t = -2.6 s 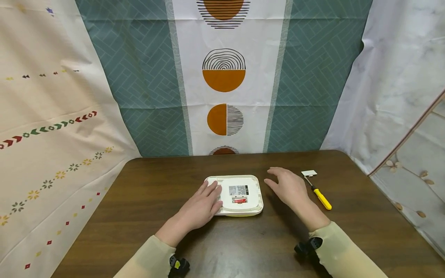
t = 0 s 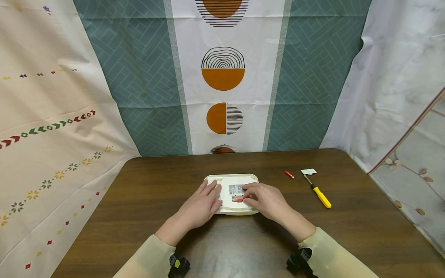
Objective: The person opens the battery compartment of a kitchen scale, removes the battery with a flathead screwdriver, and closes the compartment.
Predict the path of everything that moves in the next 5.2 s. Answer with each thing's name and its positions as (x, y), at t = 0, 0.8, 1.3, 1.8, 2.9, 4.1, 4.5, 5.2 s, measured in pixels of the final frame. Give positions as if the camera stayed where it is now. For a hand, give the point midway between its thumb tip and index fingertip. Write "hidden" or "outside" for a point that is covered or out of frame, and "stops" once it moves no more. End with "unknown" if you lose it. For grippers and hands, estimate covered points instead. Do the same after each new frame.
small red battery: (239, 200) (243, 193) (256, 179) (269, 173) (285, 172) (286, 178) stops
right hand: (243, 202) (247, 195) (258, 181) (272, 174) (288, 174) (289, 183) stops

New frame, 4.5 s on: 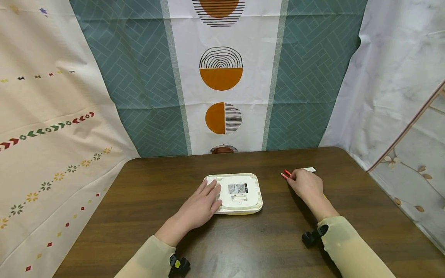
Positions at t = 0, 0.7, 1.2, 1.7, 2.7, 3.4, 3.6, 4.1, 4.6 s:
right hand: (288, 182) (288, 181) (289, 180) (289, 181) (295, 170) (305, 170) stops

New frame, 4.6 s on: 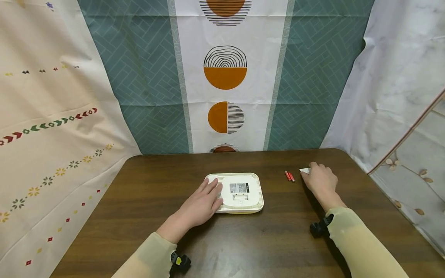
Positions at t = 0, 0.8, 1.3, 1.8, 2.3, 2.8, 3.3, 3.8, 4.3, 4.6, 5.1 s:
white plastic battery cover: (305, 171) (283, 173) (275, 182) (276, 182) (275, 184) (272, 184) (270, 182) (266, 180) (253, 186) (244, 193) (239, 195)
right hand: (306, 170) (282, 174) (273, 181) (276, 183) (277, 186) (276, 187) (275, 184) (271, 183) (257, 189) (251, 192) (246, 195)

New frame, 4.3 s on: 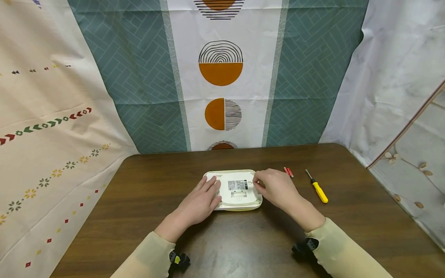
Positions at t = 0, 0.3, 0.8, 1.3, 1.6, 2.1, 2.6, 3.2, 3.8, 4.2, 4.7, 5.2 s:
white plastic battery cover: (251, 183) (242, 190) (237, 193) stops
right hand: (255, 186) (249, 190) (244, 193) (244, 193) (245, 193) (244, 196) (241, 198) (238, 198) (241, 202) stops

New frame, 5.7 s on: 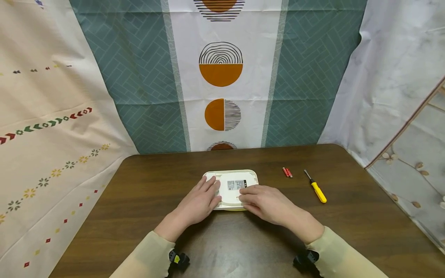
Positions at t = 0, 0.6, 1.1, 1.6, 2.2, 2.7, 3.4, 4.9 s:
yellow and white kitchen scale: (232, 190) (232, 190) (232, 190) (232, 190) (233, 190) (233, 190) (233, 189) (234, 175)
right hand: (241, 204) (245, 197) (249, 196) (250, 196) (251, 197) (251, 197) (252, 196) (255, 173)

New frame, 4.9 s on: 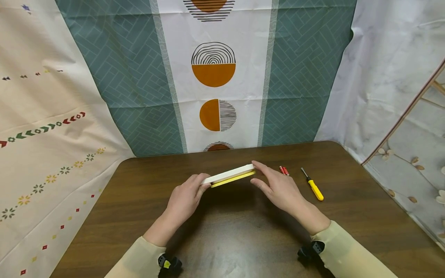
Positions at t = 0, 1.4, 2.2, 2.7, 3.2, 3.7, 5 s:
yellow and white kitchen scale: (229, 175) (228, 169) (230, 172) (231, 179) (231, 185) (234, 190) (233, 193)
left hand: (208, 185) (208, 177) (210, 179) (211, 177) (211, 184) (214, 189) (216, 196)
right hand: (250, 173) (252, 168) (250, 170) (251, 171) (249, 176) (250, 179) (249, 184)

